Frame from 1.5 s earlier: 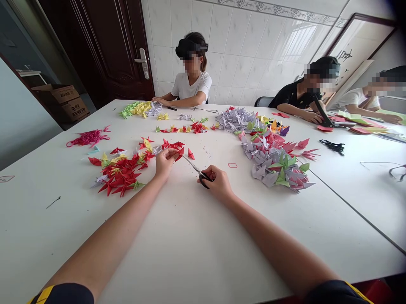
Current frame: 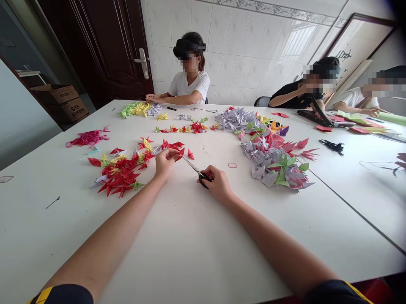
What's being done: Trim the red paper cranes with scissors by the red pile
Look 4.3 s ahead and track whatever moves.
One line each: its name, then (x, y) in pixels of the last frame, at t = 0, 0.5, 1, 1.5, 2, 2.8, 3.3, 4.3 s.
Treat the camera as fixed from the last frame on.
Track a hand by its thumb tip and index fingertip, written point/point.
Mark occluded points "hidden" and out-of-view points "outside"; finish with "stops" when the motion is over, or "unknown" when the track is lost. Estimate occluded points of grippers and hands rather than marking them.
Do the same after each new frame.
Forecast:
black-handled scissors: (199, 171) (200, 171) (200, 171) (203, 170) (199, 171) (200, 171) (201, 171) (206, 167)
right hand: (204, 181)/(203, 176) (205, 180)/(204, 176) (206, 180)/(204, 177) (208, 177)/(206, 174) (205, 180)/(204, 176) (207, 180)/(204, 176) (207, 180)/(204, 176) (212, 174)/(208, 172)

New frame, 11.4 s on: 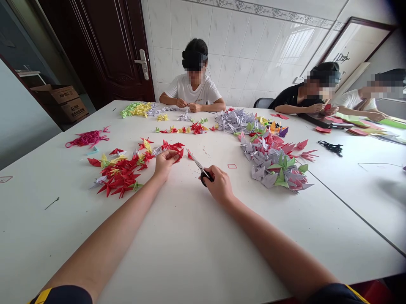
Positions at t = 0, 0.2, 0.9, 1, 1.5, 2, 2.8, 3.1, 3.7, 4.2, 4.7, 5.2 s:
black-handled scissors: (202, 171) (202, 170) (201, 170) (201, 170) (200, 172) (200, 172) (209, 169) (214, 135) (209, 158) (207, 163) (206, 167) (204, 169)
red paper crane: (190, 156) (190, 156) (190, 156) (190, 156) (190, 156) (190, 156) (190, 156) (190, 156) (190, 156) (187, 159) (185, 154) (179, 158)
left hand: (182, 155)/(178, 154) (181, 155)/(178, 154) (181, 154)/(180, 151) (182, 155)/(180, 151) (179, 158)/(180, 151) (179, 158)/(180, 150) (172, 150)/(174, 149) (171, 151)/(173, 149) (172, 155)/(176, 151) (173, 155)/(176, 152) (181, 155)/(183, 151) (183, 158)/(182, 154)
right hand: (206, 178)/(205, 175) (205, 178)/(205, 174) (204, 178)/(204, 173) (205, 179)/(204, 174) (206, 180)/(203, 176) (206, 180)/(203, 175) (209, 175)/(212, 171) (209, 138)/(218, 137) (210, 163)/(213, 159) (208, 168)/(210, 164) (207, 171)/(208, 168) (204, 174)/(206, 171)

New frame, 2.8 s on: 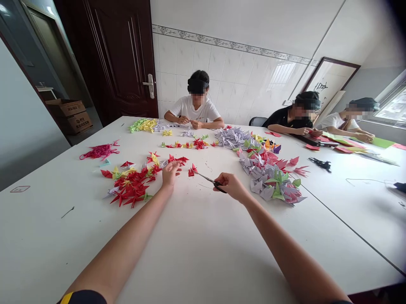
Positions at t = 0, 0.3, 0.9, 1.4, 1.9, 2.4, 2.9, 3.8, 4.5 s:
black-handled scissors: (213, 182) (217, 151) (212, 171) (210, 176) (210, 179) (208, 182) (211, 178) (201, 174) (200, 178)
red paper crane: (192, 171) (192, 171) (192, 171) (191, 172) (191, 168) (185, 171) stops
left hand: (180, 163)/(181, 162) (178, 164)/(180, 163) (179, 168)/(182, 165) (180, 168)/(183, 165) (188, 168)/(189, 165) (189, 171)/(188, 168) stops
right hand: (214, 187)/(216, 183) (212, 153)/(220, 152) (213, 176)/(216, 172) (211, 180)/(213, 177) (212, 183)/(212, 181) (208, 186)/(210, 183) (213, 184)/(212, 180) (205, 180)/(202, 175) (202, 184)/(203, 181)

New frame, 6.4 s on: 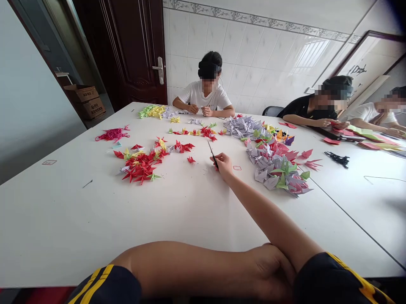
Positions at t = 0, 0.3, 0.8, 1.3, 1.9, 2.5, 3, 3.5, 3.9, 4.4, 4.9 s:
black-handled scissors: (213, 156) (213, 156) (213, 156) (213, 157) (213, 157) (213, 157) (201, 163) (201, 163) (204, 159) (206, 158) (215, 156)
left hand: (297, 286)/(320, 278) (287, 265)/(298, 240) (277, 259)/(294, 238) (265, 257)/(282, 246) (281, 265)/(299, 256) (288, 251)/(291, 241) (280, 278)/(293, 268) (276, 227)/(279, 232) (238, 237)/(245, 231) (195, 200)/(204, 182) (224, 217)/(235, 203)
right hand: (211, 158)/(215, 160) (210, 158)/(215, 160) (210, 158)/(215, 160) (210, 158)/(215, 159) (210, 158)/(215, 159) (211, 158)/(215, 159) (203, 169)/(204, 166) (204, 169)/(205, 165) (205, 165)/(208, 162) (205, 163)/(209, 162) (213, 155)/(217, 157)

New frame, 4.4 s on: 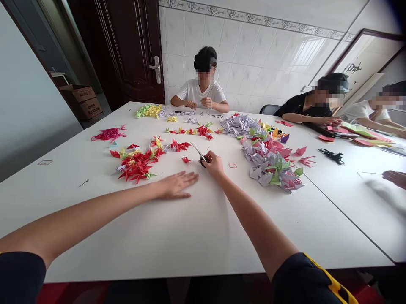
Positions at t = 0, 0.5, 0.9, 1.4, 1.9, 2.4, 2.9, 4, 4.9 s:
black-handled scissors: (202, 156) (211, 154) (216, 150) (216, 150) (215, 150) (212, 153) (206, 155) (196, 163) (195, 166)
red paper crane: (186, 160) (186, 160) (186, 160) (186, 160) (187, 160) (190, 162) (190, 162) (179, 153) (179, 154)
left hand: (190, 197)/(199, 180) (219, 213)/(229, 200) (210, 177)/(212, 168) (181, 232)/(198, 206) (186, 161)/(191, 158) (187, 162)/(191, 157) (190, 162)/(190, 158) (181, 154)/(179, 149) (181, 155)/(180, 153)
right hand: (200, 161)/(204, 160) (208, 153)/(213, 155) (214, 148)/(219, 154) (214, 149)/(219, 154) (212, 149)/(217, 154) (208, 153)/(212, 155) (203, 156)/(208, 157) (195, 168)/(198, 166) (194, 169)/(197, 168)

